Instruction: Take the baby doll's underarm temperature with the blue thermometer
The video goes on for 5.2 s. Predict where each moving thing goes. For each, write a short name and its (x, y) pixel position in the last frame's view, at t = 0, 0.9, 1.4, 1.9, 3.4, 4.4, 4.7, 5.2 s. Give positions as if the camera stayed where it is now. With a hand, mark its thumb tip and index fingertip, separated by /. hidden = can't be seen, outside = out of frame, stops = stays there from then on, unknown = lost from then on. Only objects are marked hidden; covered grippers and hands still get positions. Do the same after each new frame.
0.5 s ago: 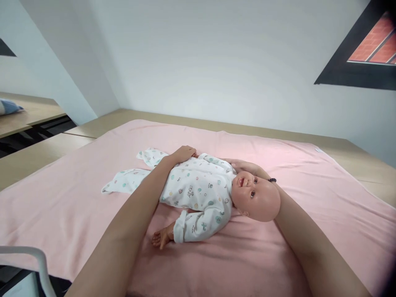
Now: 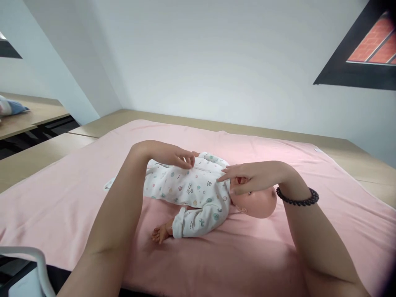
blue-tipped glass thermometer: hidden hidden hidden hidden (222, 135) (244, 124) (252, 120) (275, 119)
white patterned baby jacket: (197, 188) (195, 197) stops
right hand: (234, 191)/(219, 187) (234, 198)/(227, 200) (229, 185)/(229, 182) (234, 164)/(227, 162) (246, 134)/(246, 130) outside (284, 117)/(285, 119) (274, 119)/(271, 123)

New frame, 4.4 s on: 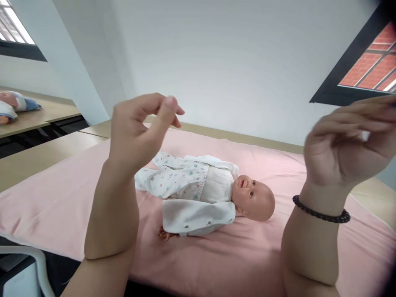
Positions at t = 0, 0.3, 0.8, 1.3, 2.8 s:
blue-tipped glass thermometer: (248, 134) (255, 131) (274, 132) (331, 125) (251, 151)
left hand: (175, 102)/(186, 118) (146, 86)/(167, 122) (151, 89)/(164, 130) (153, 91)/(161, 133) (193, 154)/(184, 156)
right hand: (394, 105)/(380, 104) (282, 131)/(283, 133) (274, 132)/(271, 135) (297, 129)/(284, 137) (257, 148)/(262, 149)

